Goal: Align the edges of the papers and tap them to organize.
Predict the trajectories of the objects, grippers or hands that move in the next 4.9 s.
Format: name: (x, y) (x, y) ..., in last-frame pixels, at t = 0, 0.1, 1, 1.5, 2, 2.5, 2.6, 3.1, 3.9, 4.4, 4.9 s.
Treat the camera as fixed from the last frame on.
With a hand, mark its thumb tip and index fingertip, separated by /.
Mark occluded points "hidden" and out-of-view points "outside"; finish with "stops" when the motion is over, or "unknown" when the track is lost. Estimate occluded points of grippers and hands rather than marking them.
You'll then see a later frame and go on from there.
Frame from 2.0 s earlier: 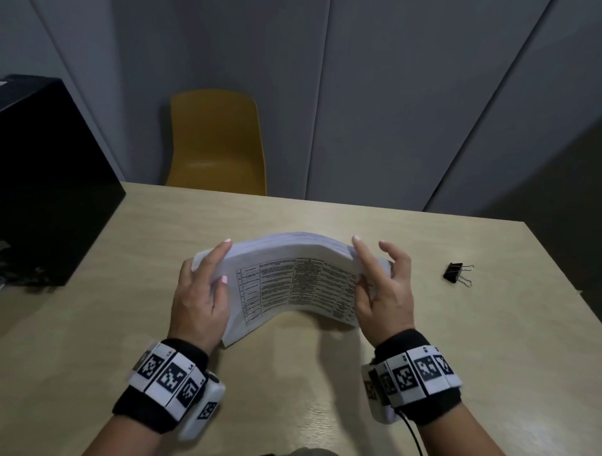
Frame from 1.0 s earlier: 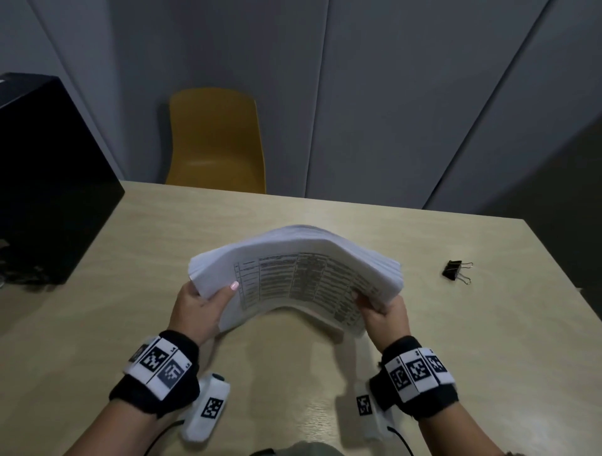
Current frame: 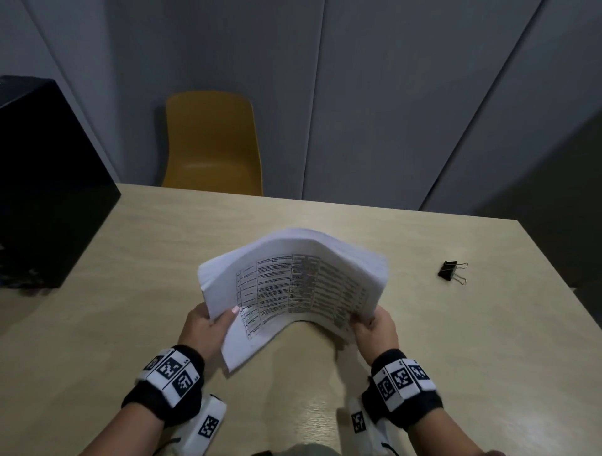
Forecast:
stack of printed papers: (293, 282) (291, 286) (297, 289) (298, 278) (300, 270) (297, 276) (296, 277) (294, 280) (297, 277) (304, 274) (305, 279)
left hand: (238, 306)/(234, 307) (236, 305)/(234, 303) (248, 296)/(256, 270) (259, 269)/(246, 246) (257, 261)/(254, 251) (224, 240)/(227, 202) (219, 237)/(229, 208) (231, 248)/(250, 212) (221, 234)/(226, 212) (257, 246)/(266, 233) (263, 267)/(264, 248)
right hand: (350, 316)/(348, 308) (352, 305)/(367, 284) (340, 298)/(337, 296) (340, 281)/(350, 263) (343, 270)/(349, 259) (362, 245)/(382, 202) (371, 241)/(369, 211) (354, 261)/(346, 218) (377, 242)/(366, 222) (343, 263)/(339, 246) (344, 282)/(346, 263)

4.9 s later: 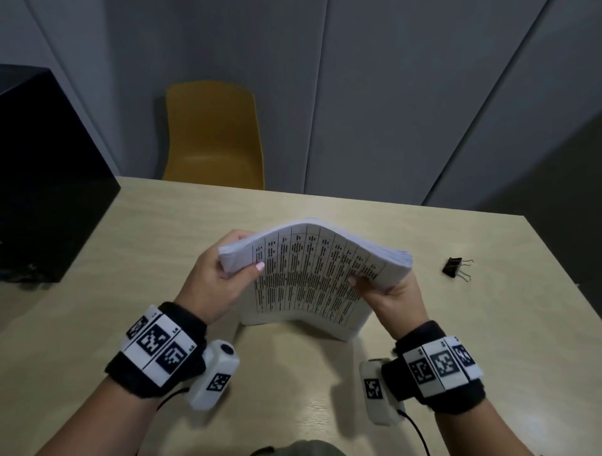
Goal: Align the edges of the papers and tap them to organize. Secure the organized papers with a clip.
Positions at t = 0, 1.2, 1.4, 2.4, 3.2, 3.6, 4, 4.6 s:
stack of printed papers: (309, 278) (311, 280) (311, 299) (319, 337) (304, 358) (309, 357) stops
black binder clip: (453, 267) (453, 267) (453, 267) (457, 261) (331, 318) (332, 308) (331, 266) (324, 275)
left hand: (265, 265)/(266, 246) (269, 292)/(267, 279) (272, 299)/(268, 289) (292, 337)/(284, 329) (278, 356)/(261, 347) (278, 356)/(263, 346) (281, 353)/(266, 349) (282, 355)/(269, 347)
right hand: (348, 281)/(350, 261) (338, 303)/(344, 286) (337, 318)/(345, 307) (463, 259)/(460, 270) (325, 312)/(333, 319) (326, 310)/(330, 290) (329, 263)/(323, 250) (320, 300)/(302, 265)

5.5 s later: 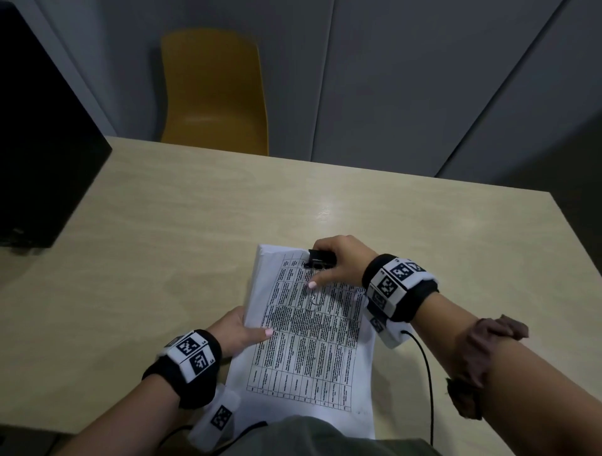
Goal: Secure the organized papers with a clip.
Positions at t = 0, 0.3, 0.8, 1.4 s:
stack of printed papers: (307, 334) (306, 332) (305, 331) (292, 294)
black binder clip: (321, 259) (321, 255) (318, 254) (292, 229)
left hand: (277, 332)/(264, 314) (277, 332)/(262, 313) (278, 315)/(269, 311) (254, 291)/(254, 280)
right hand: (305, 287)/(316, 269) (302, 271)/(310, 256) (304, 257)/(303, 252) (354, 301)/(349, 289)

